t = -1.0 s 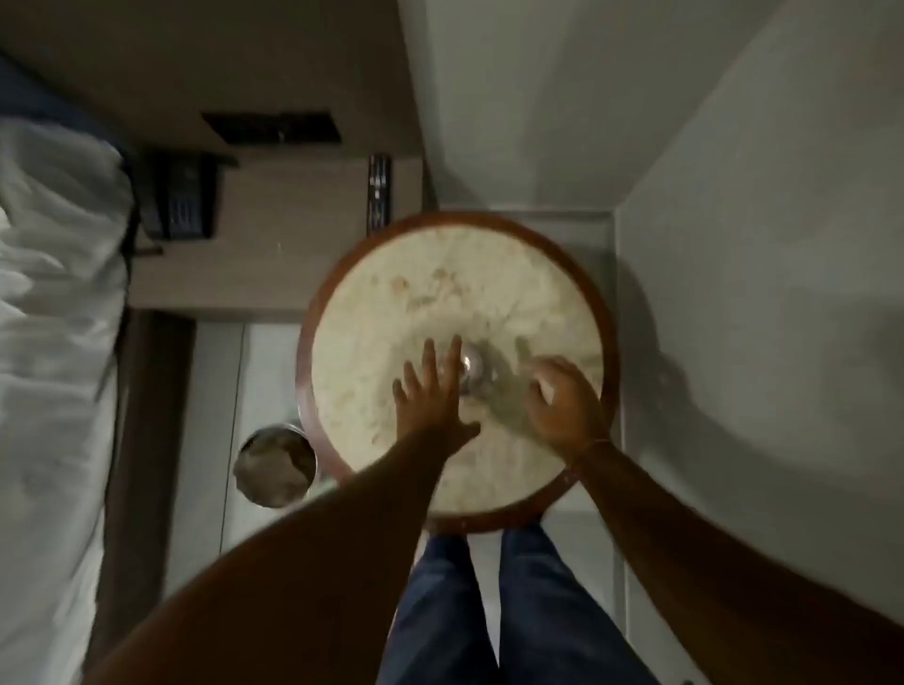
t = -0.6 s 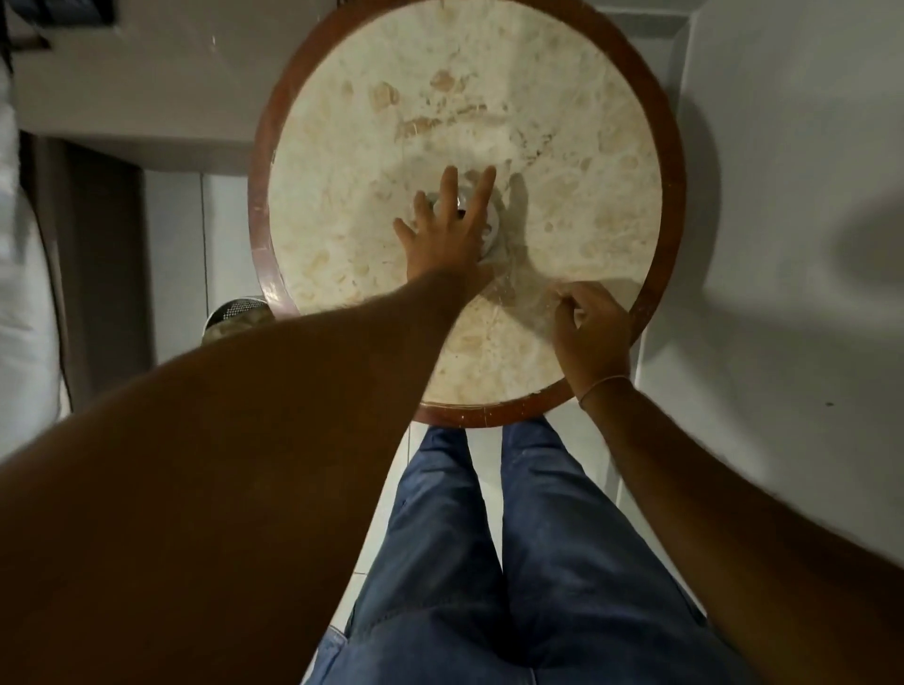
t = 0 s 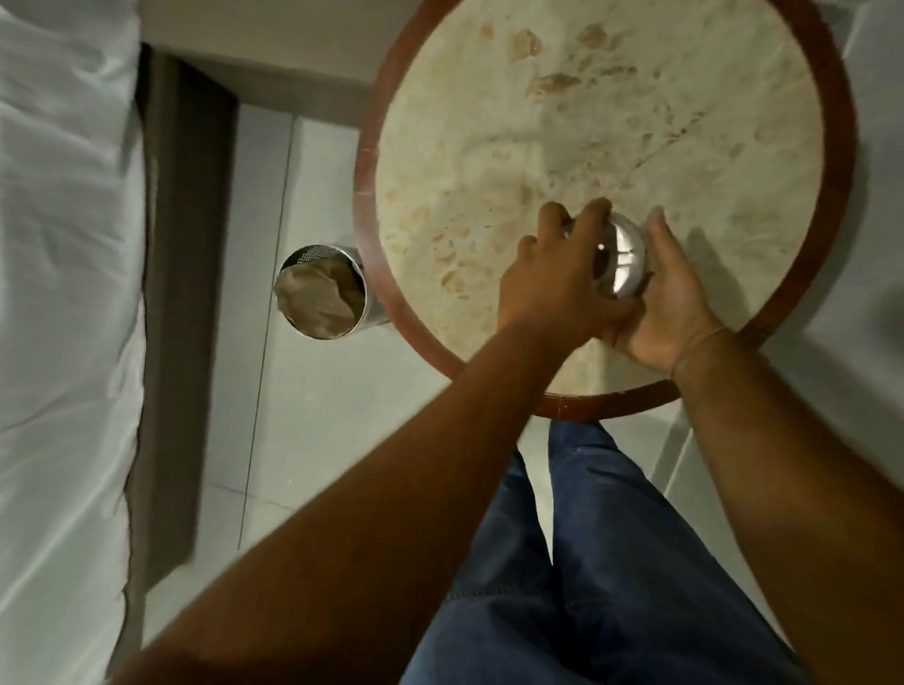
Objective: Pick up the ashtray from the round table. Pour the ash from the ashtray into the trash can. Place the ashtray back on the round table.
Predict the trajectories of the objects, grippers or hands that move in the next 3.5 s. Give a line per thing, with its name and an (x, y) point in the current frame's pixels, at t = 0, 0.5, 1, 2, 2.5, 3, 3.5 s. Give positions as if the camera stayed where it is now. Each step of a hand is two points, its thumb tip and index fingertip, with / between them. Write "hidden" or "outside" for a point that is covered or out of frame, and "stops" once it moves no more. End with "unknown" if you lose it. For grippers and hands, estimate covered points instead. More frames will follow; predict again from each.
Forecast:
steel ashtray lid with center hole: (605, 254) (396, 390) (309, 484) (306, 457) (256, 421) (369, 306) (573, 265)
round steel ashtray base: (616, 258) (463, 306) (210, 303) (235, 316) (266, 301) (414, 295) (586, 265)
left hand: (637, 301)/(594, 205) (461, 409)/(387, 339) (355, 471)/(306, 453) (331, 439)/(303, 441) (290, 403)/(245, 397) (435, 333)/(358, 247) (618, 312)/(572, 212)
right hand: (642, 213)/(571, 241) (477, 251)/(435, 287) (179, 317)/(195, 267) (220, 334)/(215, 290) (233, 273)/(254, 291) (413, 266)/(383, 283) (606, 237)/(555, 261)

